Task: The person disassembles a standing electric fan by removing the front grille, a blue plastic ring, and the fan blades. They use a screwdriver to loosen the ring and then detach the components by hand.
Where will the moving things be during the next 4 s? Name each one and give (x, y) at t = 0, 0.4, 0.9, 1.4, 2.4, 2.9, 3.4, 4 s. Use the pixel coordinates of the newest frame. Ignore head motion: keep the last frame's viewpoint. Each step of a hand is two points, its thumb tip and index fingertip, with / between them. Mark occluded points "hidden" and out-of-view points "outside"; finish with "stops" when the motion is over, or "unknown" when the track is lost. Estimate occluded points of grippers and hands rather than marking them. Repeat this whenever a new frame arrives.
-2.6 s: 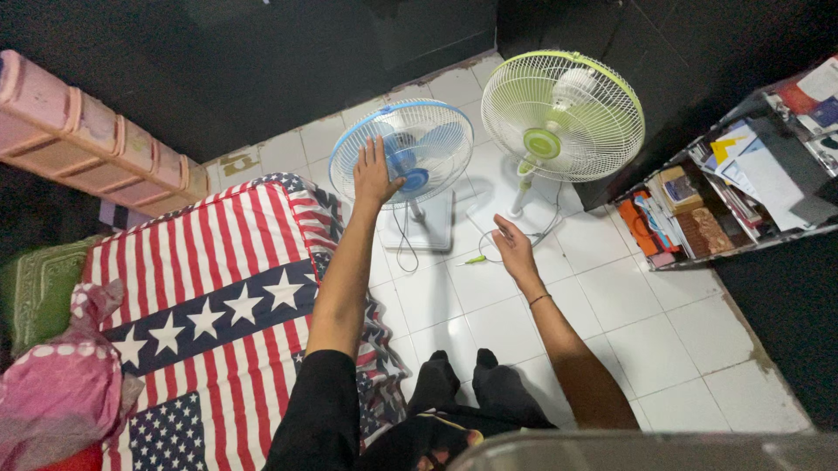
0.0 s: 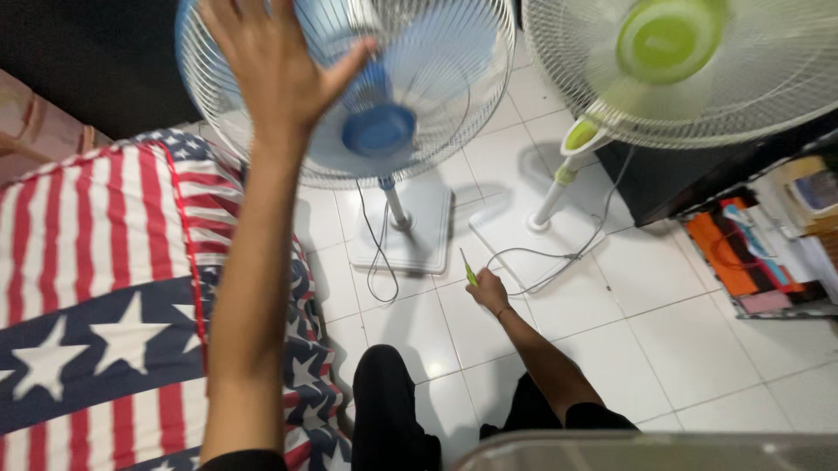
blue and white standing fan: (369, 105) (343, 64) (358, 91) (351, 57) (363, 71) (345, 109) (356, 80) (396, 140)
green-handled screwdriver: (469, 271) (467, 176) (456, 14) outside outside (495, 126) (566, 102) (555, 110)
left hand: (368, 52)/outside (347, 52)/outside (365, 152)/(303, 55) (350, 70)/(302, 12) (266, 44)/(231, 70) (230, 35)/(222, 39) (225, 103)/(203, 69) (400, 219)/(387, 201)
right hand: (464, 284)/(478, 278) (464, 205)/(485, 189) (461, 71)/(468, 22) outside (498, 7)/outside (474, 144)/(454, 90) (529, 110)/(533, 44) (523, 118)/(512, 56)

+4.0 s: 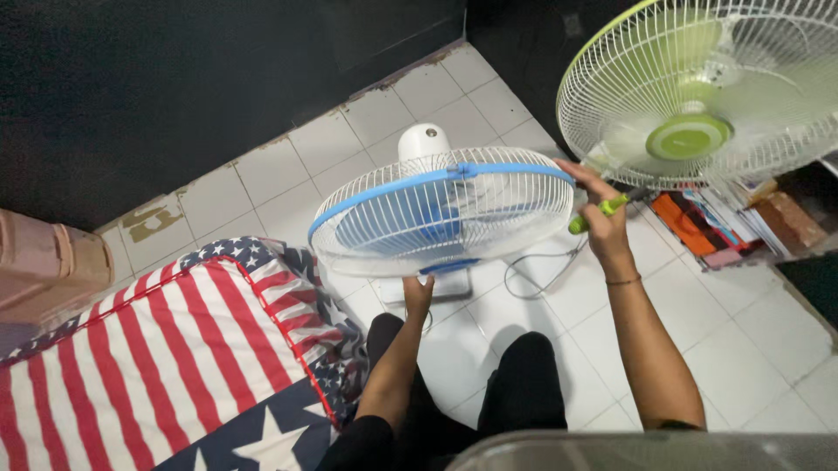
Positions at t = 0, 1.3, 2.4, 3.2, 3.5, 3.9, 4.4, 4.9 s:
blue and white standing fan: (439, 220) (415, 239) stops
green-handled screwdriver: (610, 205) (544, 283) (521, 283) (478, 242) (448, 223) (449, 219) (446, 220) (447, 211)
left hand: (436, 274)/(419, 261) (429, 243)/(421, 233) (348, 171)/(324, 138) (382, 184)/(391, 168) (384, 187)/(390, 173) (390, 187)/(393, 174) (391, 187)/(394, 173) (396, 191)/(399, 176)
right hand: (583, 211)/(561, 166) (526, 276)/(508, 221) (490, 294)/(480, 236) (470, 254)/(493, 233) (444, 246)/(466, 223) (452, 233)/(453, 228) (447, 230)/(451, 233) (463, 208)/(463, 221)

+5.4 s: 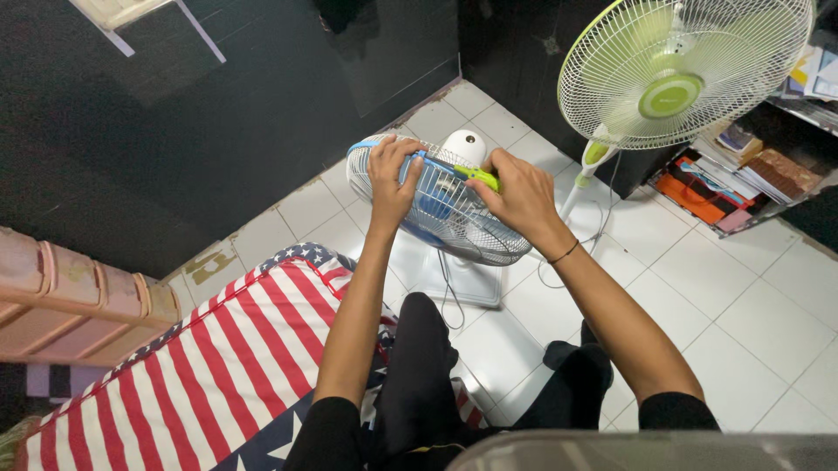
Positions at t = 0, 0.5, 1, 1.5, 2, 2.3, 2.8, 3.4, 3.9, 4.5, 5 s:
right hand: (468, 182)/(489, 174) (477, 183)/(495, 182) (484, 181)/(493, 178) (488, 179)/(494, 163) (486, 179)/(493, 161) (485, 179)/(497, 173) (491, 171)/(497, 163) (486, 186)/(493, 173) stops

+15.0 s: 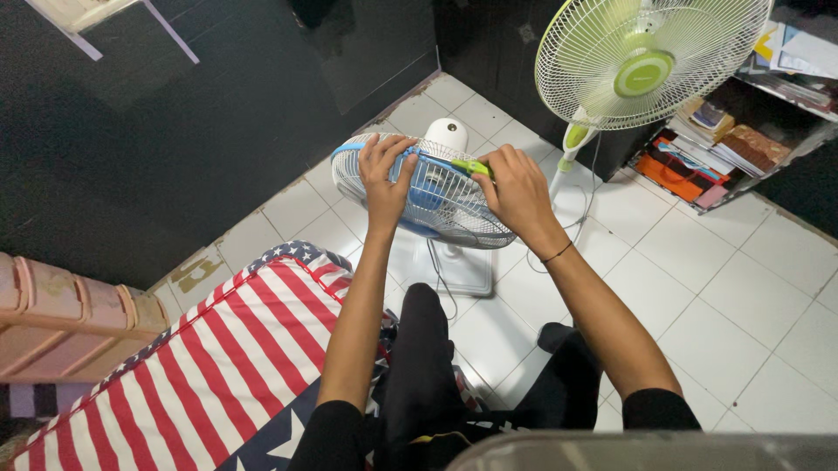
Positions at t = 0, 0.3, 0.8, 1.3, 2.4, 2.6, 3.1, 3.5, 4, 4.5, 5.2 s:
blue and white standing fan: (424, 190) (424, 190) (423, 190) (424, 190) (430, 194) (432, 194) (435, 193) (438, 194) (443, 195) stops
green-handled screwdriver: (463, 165) (463, 168) (461, 167) (476, 167) (502, 185) (503, 185) (542, 220) (545, 237) (552, 233) (546, 225) (561, 213)
left hand: (416, 158)/(414, 145) (416, 159)/(414, 145) (417, 159)/(414, 145) (417, 159)/(412, 143) (410, 175)/(353, 141) (393, 174)/(340, 154) (346, 182)/(333, 171) (346, 183)/(339, 173) (345, 181)/(339, 176) (390, 166)/(387, 149) (423, 151)/(416, 145)
right hand: (474, 177)/(482, 167) (471, 182)/(482, 169) (470, 181)/(478, 167) (482, 184)/(487, 161) (492, 192)/(500, 178) (492, 191)/(503, 177) (528, 217)/(541, 206) (528, 230)/(539, 221) (539, 226)/(546, 217) (533, 223)/(543, 210) (540, 212)/(536, 218)

